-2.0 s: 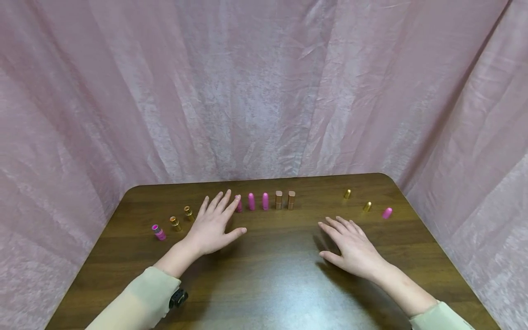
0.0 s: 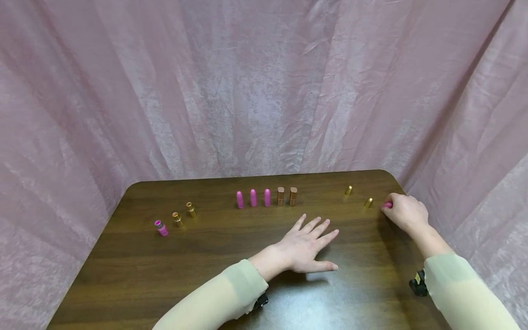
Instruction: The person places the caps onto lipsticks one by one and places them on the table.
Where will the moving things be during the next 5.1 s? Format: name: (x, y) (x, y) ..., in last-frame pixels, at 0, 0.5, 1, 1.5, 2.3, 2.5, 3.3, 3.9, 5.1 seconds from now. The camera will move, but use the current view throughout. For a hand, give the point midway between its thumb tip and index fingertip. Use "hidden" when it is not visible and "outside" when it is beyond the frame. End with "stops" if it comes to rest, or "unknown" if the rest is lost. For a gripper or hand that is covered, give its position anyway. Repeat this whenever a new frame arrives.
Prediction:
pink lipstick cap: (388, 205) (372, 205) (339, 217) (311, 234) (308, 235) (309, 236) (313, 235) (314, 234) (295, 235)
pink lipstick base: (162, 228) (162, 228) (162, 228) (162, 228) (161, 227) (161, 227) (181, 225) (229, 229) (267, 235)
left hand: (335, 247) (322, 241) (293, 243) (252, 238) (161, 228) (161, 228) (181, 228) (226, 231) (263, 236)
right hand: (381, 206) (369, 205) (335, 218) (305, 234) (302, 236) (303, 237) (306, 236) (308, 237) (290, 236)

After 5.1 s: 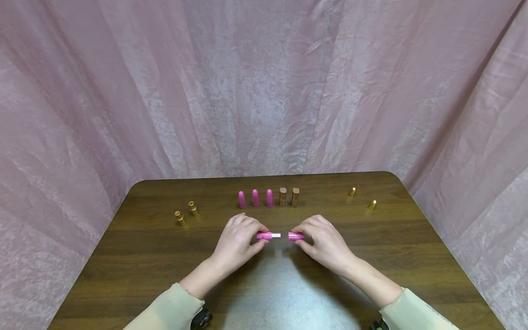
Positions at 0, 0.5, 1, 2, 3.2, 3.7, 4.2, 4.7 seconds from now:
pink lipstick cap: (295, 237) (291, 238) (286, 238) (278, 238) (230, 197) stops
pink lipstick base: (267, 236) (270, 237) (272, 239) (266, 239) (232, 203) stops
left hand: (264, 236) (269, 237) (273, 239) (265, 238) (229, 202) (230, 203) (227, 193) (238, 211)
right hand: (291, 237) (286, 239) (282, 240) (279, 237) (300, 239) (299, 241) (303, 239) (313, 236)

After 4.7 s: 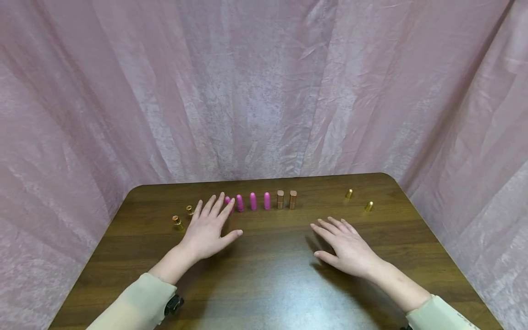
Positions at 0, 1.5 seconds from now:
left hand: (235, 215) (340, 241)
right hand: (311, 238) (365, 202)

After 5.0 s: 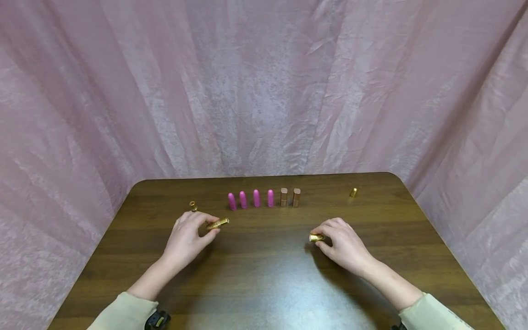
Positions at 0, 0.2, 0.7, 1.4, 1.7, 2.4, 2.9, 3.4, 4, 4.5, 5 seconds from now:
gold lipstick cap: (316, 237) (316, 237) (304, 232) (289, 235) (285, 236) (285, 236) (233, 218) (217, 200) stops
gold lipstick base: (218, 224) (226, 225) (253, 231) (270, 234) (271, 236) (272, 238) (234, 225) (218, 207) stops
left hand: (217, 226) (224, 226) (249, 231) (267, 235) (271, 237) (273, 238) (234, 224) (217, 205) (218, 203) (230, 188) (288, 198)
right hand: (311, 238) (311, 237) (299, 235) (284, 237) (281, 238) (279, 238) (287, 233) (296, 239) (302, 240) (322, 219) (348, 191)

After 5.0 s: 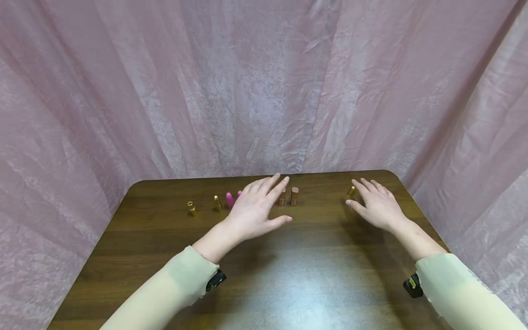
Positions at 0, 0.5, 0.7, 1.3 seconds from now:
left hand: (286, 197) (323, 220) (329, 228) unknown

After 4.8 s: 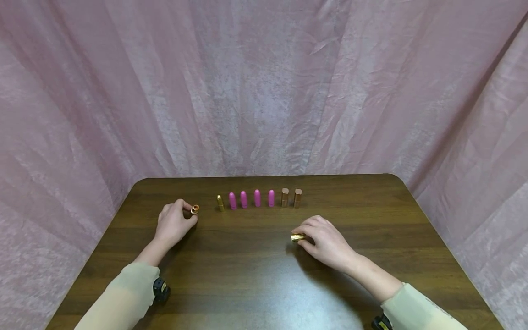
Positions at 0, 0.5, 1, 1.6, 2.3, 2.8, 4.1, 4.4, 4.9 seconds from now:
gold lipstick cap: (298, 237) (307, 235) (306, 233) (298, 235) (291, 237) (290, 237) stops
gold lipstick base: (194, 210) (214, 222) (239, 231) (261, 236) (271, 235) (272, 237) (274, 240) stops
left hand: (192, 213) (209, 224) (234, 232) (255, 237) (265, 237) (267, 238) (271, 241) stops

